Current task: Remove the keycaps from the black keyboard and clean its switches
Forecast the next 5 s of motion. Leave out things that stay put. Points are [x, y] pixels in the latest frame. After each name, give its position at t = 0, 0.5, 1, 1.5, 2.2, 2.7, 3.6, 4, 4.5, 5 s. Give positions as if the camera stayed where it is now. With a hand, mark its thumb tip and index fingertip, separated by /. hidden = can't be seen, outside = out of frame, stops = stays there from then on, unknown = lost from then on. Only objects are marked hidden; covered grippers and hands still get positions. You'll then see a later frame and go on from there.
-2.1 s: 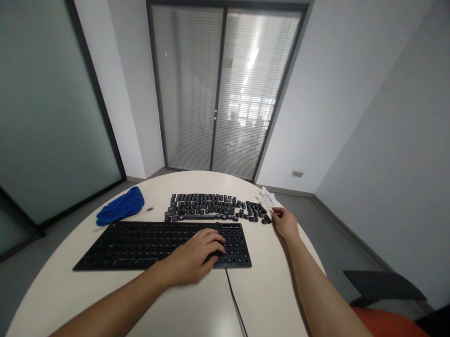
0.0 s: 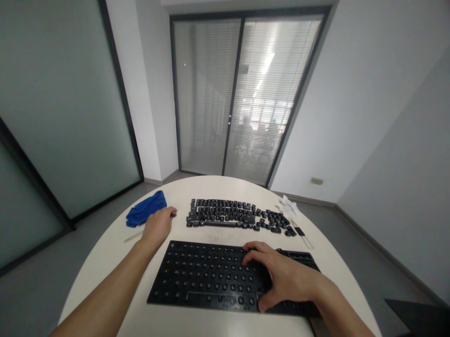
black keyboard without keycaps: [238, 276] [233, 260] [235, 258] [241, 258] [243, 257] [254, 266] [273, 265] stops
cream toothbrush: [150, 228] [150, 227] [175, 216] [215, 260] [241, 242] [228, 246] [230, 252] [232, 247] [239, 253] [238, 246]
left hand: [170, 217]/[176, 213] [168, 215]/[175, 210] [186, 209]/[190, 201] [214, 226]/[212, 223] unknown
right hand: [264, 311]/[243, 263] [253, 292]/[234, 244] [253, 282]/[234, 241] [229, 276]/[220, 250] [244, 242]/[239, 247] [234, 244]/[231, 245] [229, 250]/[219, 242] [228, 248]/[219, 240] [233, 254]/[222, 244] [233, 246]/[224, 238]

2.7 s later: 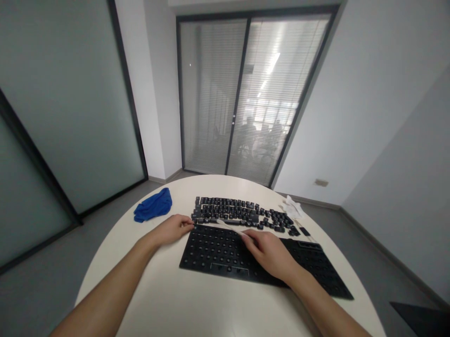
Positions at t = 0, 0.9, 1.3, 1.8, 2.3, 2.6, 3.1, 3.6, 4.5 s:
black keyboard without keycaps: [262, 259] [277, 259] stops
cream toothbrush: [242, 236] [246, 241] [248, 238] [256, 243] [253, 236] [250, 233] [248, 231] [260, 229] [248, 242]
left hand: [195, 226]/[195, 232] [200, 232]/[193, 213] [204, 231]/[197, 213] stops
right hand: [244, 237]/[241, 238] [239, 242]/[229, 235] [238, 241]/[229, 234] [243, 246]/[232, 237] [243, 240]/[233, 231] [240, 239]/[230, 230] [238, 238]/[228, 228] [246, 235]/[237, 227] [240, 250]/[226, 241]

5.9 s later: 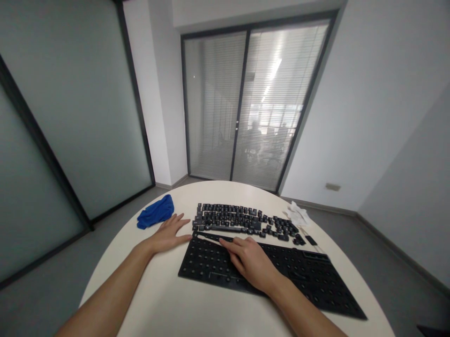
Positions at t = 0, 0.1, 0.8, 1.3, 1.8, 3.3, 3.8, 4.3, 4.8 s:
cream toothbrush: [222, 244] [222, 245] [222, 249] [230, 243] [229, 254] [228, 255] [224, 265] [242, 239] [234, 247]
right hand: [231, 252]/[218, 242] [229, 253]/[217, 242] [235, 260]/[219, 250] [241, 251]/[227, 245] [241, 259]/[226, 254] [239, 258]/[226, 254] [237, 270]/[221, 265] [248, 243]/[236, 237] [243, 253]/[229, 248]

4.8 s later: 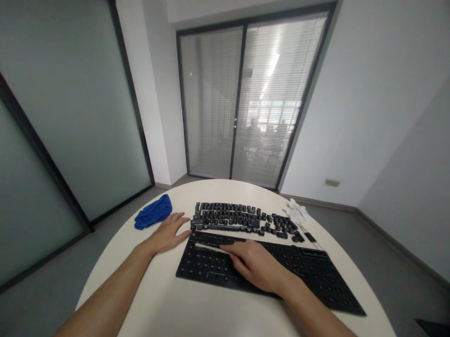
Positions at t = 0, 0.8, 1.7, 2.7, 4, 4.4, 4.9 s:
cream toothbrush: [224, 251] [222, 242] [214, 248] [217, 246] [215, 271] [213, 274] [218, 265]
right hand: [233, 257]/[219, 252] [226, 247]/[217, 239] [221, 255]/[209, 245] [223, 251]/[214, 243] [225, 277]/[214, 278] [226, 278]/[213, 276] [230, 270]/[216, 264]

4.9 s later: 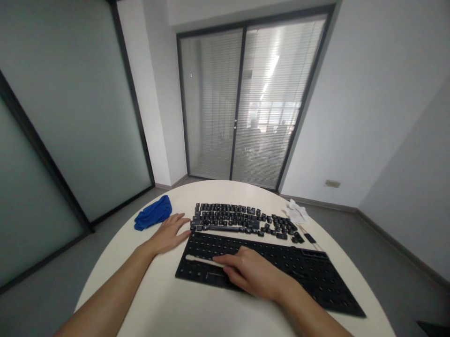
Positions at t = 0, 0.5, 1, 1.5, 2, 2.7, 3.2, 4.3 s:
cream toothbrush: [216, 264] [215, 265] [227, 249] [232, 247] [229, 251] [227, 252] [218, 269] [228, 252]
right hand: [227, 269]/[214, 263] [227, 272]/[213, 268] [236, 255]/[222, 248] [238, 252]/[225, 246] [238, 257]/[225, 252] [238, 258]/[224, 252] [233, 271]/[223, 272] [236, 257]/[226, 255]

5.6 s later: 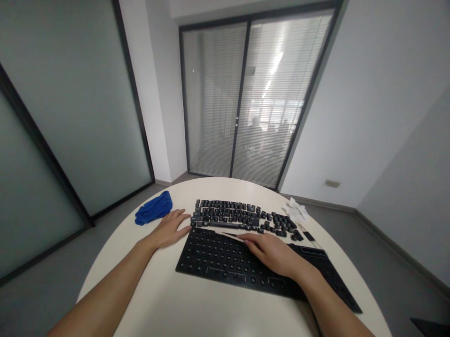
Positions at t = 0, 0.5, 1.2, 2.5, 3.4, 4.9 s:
cream toothbrush: [240, 240] [236, 245] [236, 247] [231, 252] [221, 263] [235, 263]
right hand: [246, 240]/[236, 236] [244, 246]/[232, 243] [243, 245]/[232, 244] [240, 253]/[227, 254] [231, 261]/[218, 260] [249, 259]/[245, 267]

